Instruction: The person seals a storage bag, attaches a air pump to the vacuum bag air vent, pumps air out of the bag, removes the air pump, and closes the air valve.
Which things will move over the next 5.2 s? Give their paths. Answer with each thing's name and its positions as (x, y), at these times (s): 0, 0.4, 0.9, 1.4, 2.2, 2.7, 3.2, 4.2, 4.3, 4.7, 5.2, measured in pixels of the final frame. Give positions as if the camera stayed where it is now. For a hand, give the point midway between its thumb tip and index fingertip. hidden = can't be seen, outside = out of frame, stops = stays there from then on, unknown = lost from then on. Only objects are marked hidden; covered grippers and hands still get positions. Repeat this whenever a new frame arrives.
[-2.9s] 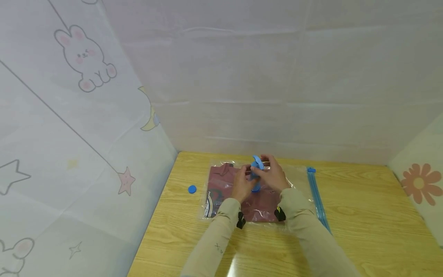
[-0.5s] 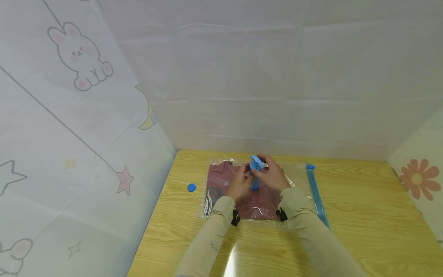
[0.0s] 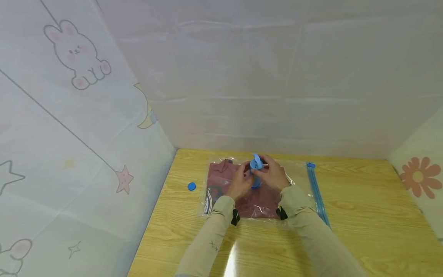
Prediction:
left hand: (259, 168) (259, 169) (259, 168) (259, 165) (257, 166) (256, 170) (242, 189) (251, 176) (257, 170) (263, 167) (264, 169)

